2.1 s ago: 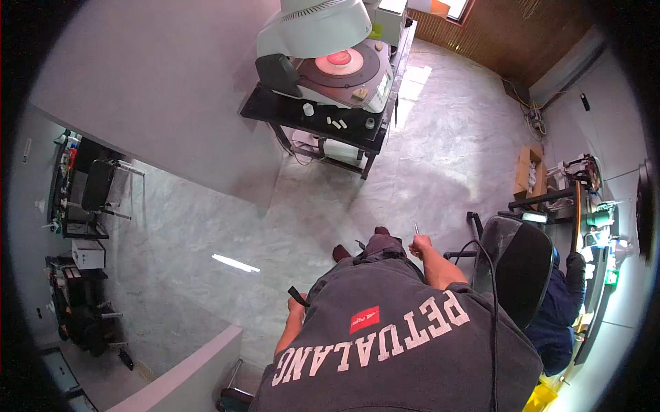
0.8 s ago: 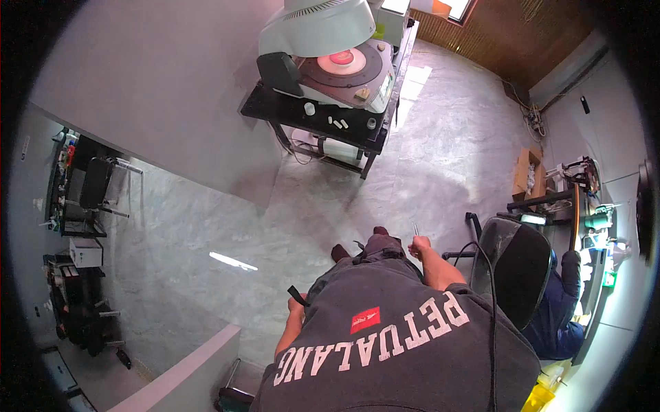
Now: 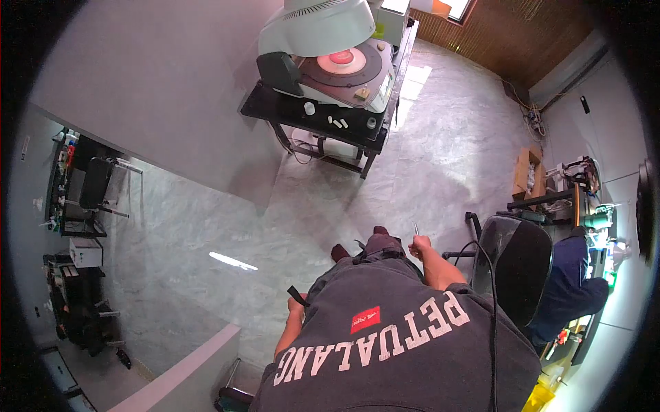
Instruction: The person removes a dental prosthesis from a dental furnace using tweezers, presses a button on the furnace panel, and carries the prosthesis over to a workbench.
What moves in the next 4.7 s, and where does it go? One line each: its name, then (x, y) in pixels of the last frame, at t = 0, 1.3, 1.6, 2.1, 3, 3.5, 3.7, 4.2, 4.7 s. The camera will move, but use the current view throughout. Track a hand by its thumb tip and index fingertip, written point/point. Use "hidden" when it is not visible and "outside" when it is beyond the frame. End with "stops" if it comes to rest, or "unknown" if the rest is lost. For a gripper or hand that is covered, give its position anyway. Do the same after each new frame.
metal tweezers: (417, 231) (417, 230) (417, 231) (417, 230) (416, 228) (432, 212) (437, 193) (447, 174) (444, 181)
left hand: (306, 294)/(306, 294) (306, 294)/(307, 293) (305, 294)/(306, 294) (307, 294)/(307, 294) (303, 293)/(304, 294) (317, 277)/(313, 278) (337, 265)/(335, 268) (369, 259)/(368, 261) (366, 251)/(368, 251)
right hand: (415, 235)/(411, 242) (415, 235)/(411, 241) (415, 237)/(411, 242) (415, 236)/(411, 241) (415, 232)/(411, 241) (430, 215)/(432, 222) (436, 197)/(438, 205) (449, 177)/(451, 183) (447, 184)/(447, 189)

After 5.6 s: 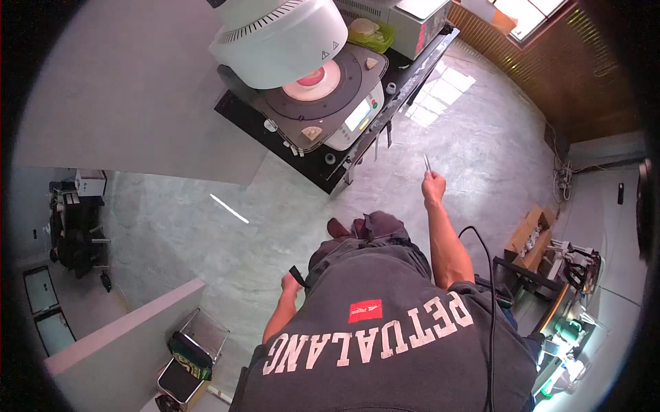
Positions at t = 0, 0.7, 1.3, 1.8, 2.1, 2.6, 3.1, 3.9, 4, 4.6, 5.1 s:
metal tweezers: (428, 165) (401, 60) (399, 60) (403, 34) (397, 37) (425, 61) (416, 126) (421, 115) stops
beige firing tray fragment: (371, 63) (371, 63) (371, 63) (384, 32) stops
left hand: (299, 272)/(299, 276) (356, 250)/(357, 251) (368, 245)/(370, 246) (374, 241)/(375, 242) (376, 247)/(376, 247) (367, 243)/(368, 243) (354, 192)/(331, 177) (359, 189)/(333, 174) stops
right hand: (428, 171)/(426, 176) (406, 62)/(404, 59) (404, 63)/(407, 65) (408, 38)/(408, 39) (400, 39)/(403, 42) (427, 63)/(426, 61) (426, 126)/(426, 126) (433, 117)/(433, 116) stops

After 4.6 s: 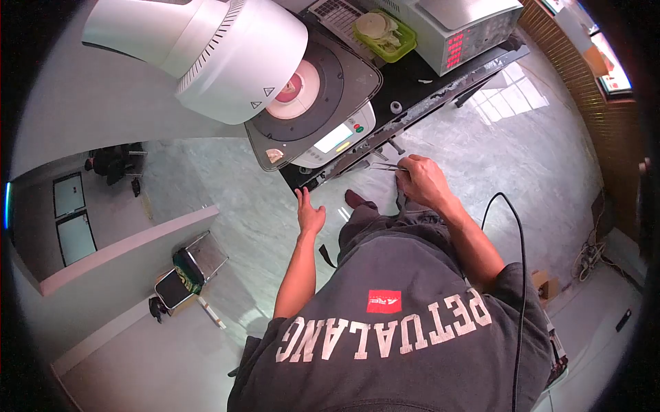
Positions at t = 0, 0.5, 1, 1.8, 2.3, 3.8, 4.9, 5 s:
metal tweezers: (388, 167) (389, 165) (399, 151) (404, 135) stops
right hand: (403, 173)/(405, 171) (402, 173)/(406, 171) (409, 160)/(411, 158) (411, 140)/(415, 148) stops

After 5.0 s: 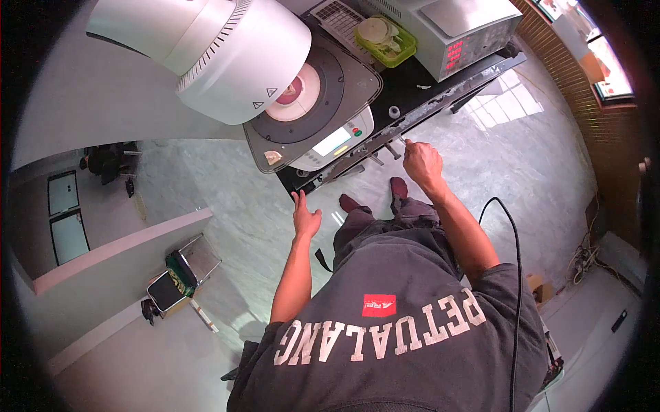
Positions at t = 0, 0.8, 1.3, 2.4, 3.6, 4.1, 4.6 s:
metal tweezers: (402, 139) (403, 139) (402, 139) (402, 140) (400, 145) (398, 147) (387, 153)
right hand: (409, 147)/(410, 151) (409, 147)/(411, 150) (409, 146)/(412, 152) (408, 145)/(412, 155) (405, 151)/(408, 150) (405, 154)/(408, 154) (394, 158)/(396, 154)

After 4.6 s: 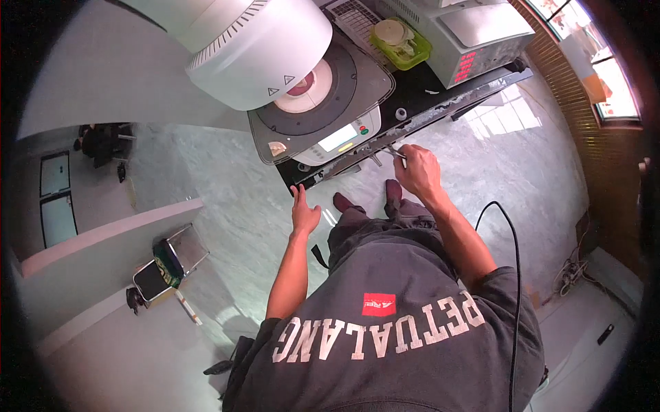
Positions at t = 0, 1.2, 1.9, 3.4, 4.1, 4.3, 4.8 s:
metal tweezers: (395, 153) (315, 90) (314, 89) (314, 90) (315, 89) (318, 88) (329, 83)
small firing tray with dental prosthesis: (303, 82) (303, 82) (303, 82) (303, 82) (305, 84) (306, 83) (321, 76)
right hand: (401, 158)/(403, 155) (327, 96)/(326, 89) (325, 96)/(325, 93) (323, 95)/(323, 91) (327, 97)/(328, 93) (331, 95)/(332, 90) (345, 92)/(344, 87)

